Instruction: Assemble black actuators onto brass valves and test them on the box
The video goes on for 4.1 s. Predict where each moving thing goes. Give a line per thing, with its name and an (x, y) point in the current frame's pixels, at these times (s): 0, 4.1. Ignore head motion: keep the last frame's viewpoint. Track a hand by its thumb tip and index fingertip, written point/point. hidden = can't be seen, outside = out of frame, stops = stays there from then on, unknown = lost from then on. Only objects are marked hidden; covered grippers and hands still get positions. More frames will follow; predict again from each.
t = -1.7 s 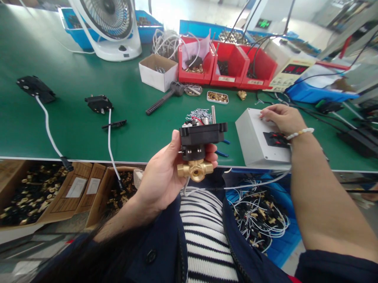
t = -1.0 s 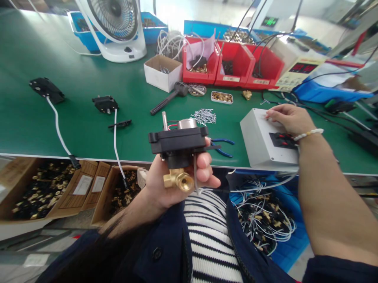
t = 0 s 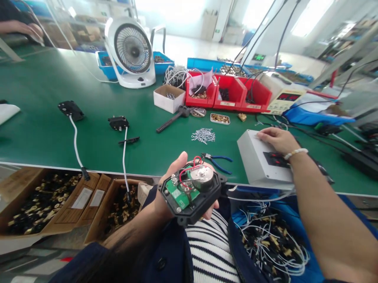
black actuator with brass valve attached: (193, 189) (196, 157)
left hand: (187, 150)/(213, 181) (188, 146)/(197, 144)

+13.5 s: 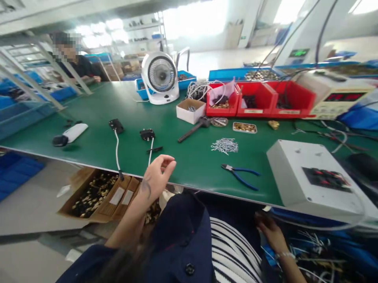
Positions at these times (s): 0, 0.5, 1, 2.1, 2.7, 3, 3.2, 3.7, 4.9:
black actuator with white cable: (116, 126) (116, 126) (114, 133) (140, 154) (139, 155) (147, 157) (152, 160) (154, 164) (154, 164)
white test cable with black connector: (331, 228) (315, 231) (309, 228) (332, 225) (327, 229) (333, 231) (330, 231) (327, 231) (336, 239)
left hand: (176, 162)/(174, 162) (123, 162)/(117, 164) (116, 141)/(111, 140) (206, 174)/(208, 167) (201, 147)/(198, 147) (207, 170)/(209, 164) (208, 186)/(213, 182) (218, 202)/(219, 195) (219, 202)/(215, 197)
right hand: (256, 216)/(257, 213) (279, 214)/(285, 210) (262, 216)/(263, 210) (253, 204)/(245, 197) (249, 206)/(243, 201) (258, 204)/(251, 199) (262, 204)/(253, 196) (262, 207)/(254, 201) (260, 218)/(255, 209)

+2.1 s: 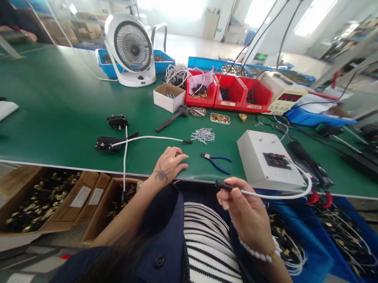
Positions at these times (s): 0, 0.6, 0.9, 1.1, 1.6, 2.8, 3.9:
black actuator with white cable: (109, 144) (108, 145) (120, 147) (128, 151) (136, 157) (137, 157) (117, 149)
white test cable with black connector: (286, 197) (281, 199) (285, 200) (285, 201) (283, 202) (287, 206) (262, 204)
left hand: (187, 164)/(188, 156) (181, 136)/(178, 136) (189, 159)/(190, 153) (191, 175)/(196, 170) (201, 190)/(202, 183) (203, 190)/(198, 185) (117, 148)/(105, 155)
right hand: (232, 187)/(225, 182) (228, 190)/(222, 186) (236, 187)/(229, 184) (240, 187)/(232, 180) (241, 190)/(233, 185) (239, 200)/(234, 192) (278, 142)/(277, 133)

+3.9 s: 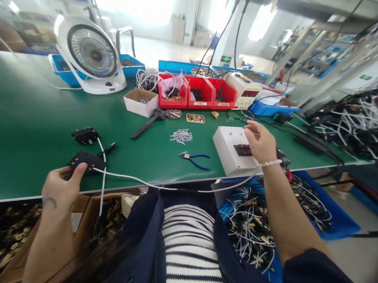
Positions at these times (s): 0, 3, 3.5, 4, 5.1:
black actuator with white cable: (87, 164) (161, 159) stops
brass valve with black collar: hidden hidden hidden (181, 184) (211, 178)
right hand: (243, 132)/(242, 125) (142, 198)/(143, 200) (155, 197)/(150, 201) (185, 197)/(181, 176) (212, 179)/(209, 163)

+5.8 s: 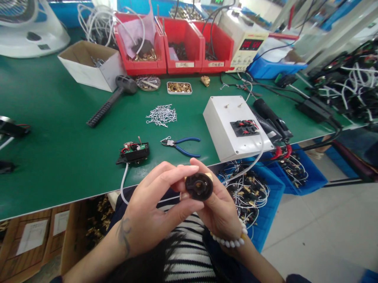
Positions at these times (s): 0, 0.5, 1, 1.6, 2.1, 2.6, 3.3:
black actuator with white cable: (134, 153) (134, 153) (134, 153) (139, 152) (134, 143) (139, 152) (150, 170)
brass valve with black collar: (199, 186) (198, 187) (190, 189) (196, 182) (164, 185) (163, 196) (173, 193)
left hand: (200, 200)/(198, 169) (202, 202)/(201, 169) (194, 187)/(189, 177) (150, 156)/(134, 134) (107, 128)/(128, 120) unknown
right hand: (202, 187)/(195, 161) (203, 188)/(189, 164) (193, 193)/(189, 173) (204, 183)/(198, 166) (171, 192)/(167, 174) (172, 191)/(159, 182) (167, 198)/(166, 177)

